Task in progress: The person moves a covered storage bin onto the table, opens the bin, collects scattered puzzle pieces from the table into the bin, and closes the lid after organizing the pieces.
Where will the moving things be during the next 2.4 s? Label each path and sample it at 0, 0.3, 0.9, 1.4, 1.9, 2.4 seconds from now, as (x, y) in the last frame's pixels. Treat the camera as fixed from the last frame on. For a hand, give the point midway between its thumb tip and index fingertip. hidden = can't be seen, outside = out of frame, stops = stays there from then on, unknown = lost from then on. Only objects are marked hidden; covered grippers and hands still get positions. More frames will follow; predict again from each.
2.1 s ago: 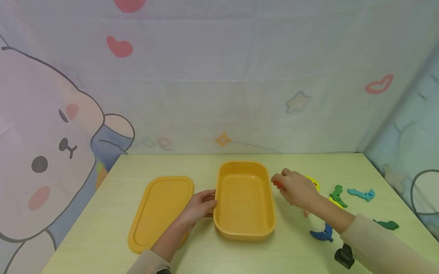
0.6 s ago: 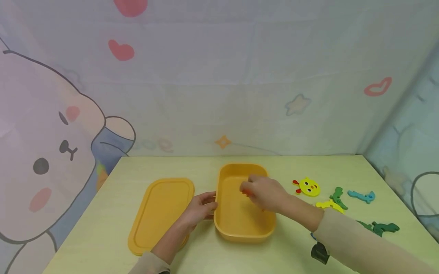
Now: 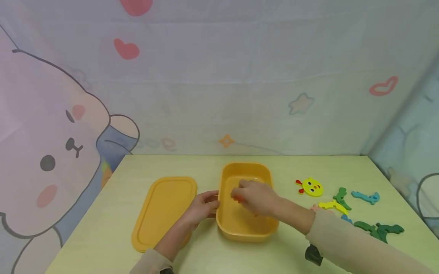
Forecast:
orange puzzle piece: (240, 200) (238, 203) (234, 211) (239, 223) stops
right hand: (234, 196) (232, 198) (227, 206) (226, 209) (228, 206) (240, 197)

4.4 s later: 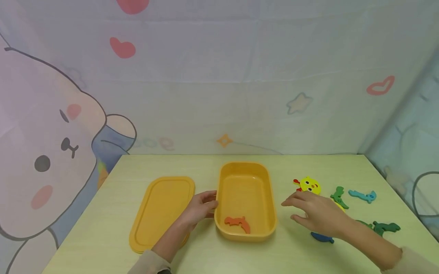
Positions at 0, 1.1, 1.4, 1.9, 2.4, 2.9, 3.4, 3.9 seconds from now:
dark blue puzzle piece: (323, 237) (323, 237) (323, 237) (323, 237) (320, 233) (319, 233) (317, 232) (316, 225)
right hand: (282, 208) (299, 225) (299, 229) (305, 230) (306, 228) (305, 228) (304, 228) (304, 221)

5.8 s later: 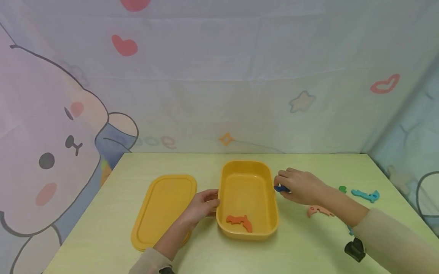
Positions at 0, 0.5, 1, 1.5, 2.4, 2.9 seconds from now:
dark blue puzzle piece: (283, 189) (268, 192) (262, 198) (259, 204) (258, 218) (258, 218)
right hand: (274, 187) (262, 191) (257, 197) (254, 203) (252, 206) (257, 198)

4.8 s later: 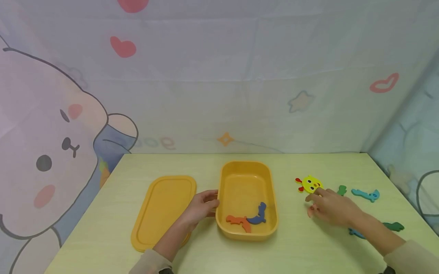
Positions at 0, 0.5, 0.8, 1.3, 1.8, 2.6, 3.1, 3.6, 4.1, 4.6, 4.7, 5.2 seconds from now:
pink puzzle piece: (312, 210) (312, 210) (312, 211) (311, 212) (308, 212) (305, 210) (303, 206) (299, 196) (292, 191) (282, 184) (279, 184) (267, 186)
right hand: (301, 203) (304, 207) (304, 208) (302, 208) (300, 209) (298, 206) (298, 200) (295, 194) (287, 187) (278, 182) (275, 182) (264, 184)

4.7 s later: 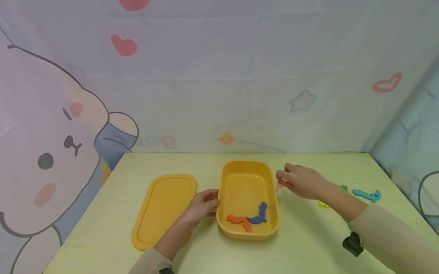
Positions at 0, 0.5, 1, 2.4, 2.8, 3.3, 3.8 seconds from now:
pink puzzle piece: (281, 184) (269, 185) (260, 187) (241, 198) (239, 200) (243, 205) (243, 205)
right hand: (276, 182) (265, 183) (256, 184) (237, 195) (235, 196) (235, 195) (243, 190)

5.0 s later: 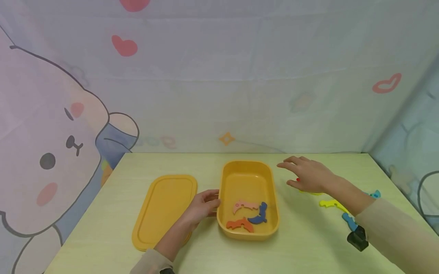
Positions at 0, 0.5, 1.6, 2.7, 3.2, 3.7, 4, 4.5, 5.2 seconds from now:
yellow curved puzzle piece: (333, 203) (333, 203) (333, 203) (326, 204) (324, 204) (322, 203) (322, 203) (319, 197) (311, 185)
right hand: (278, 172) (292, 179) (314, 200) (315, 202) (314, 201) (314, 201) (314, 201) (314, 196) (307, 183)

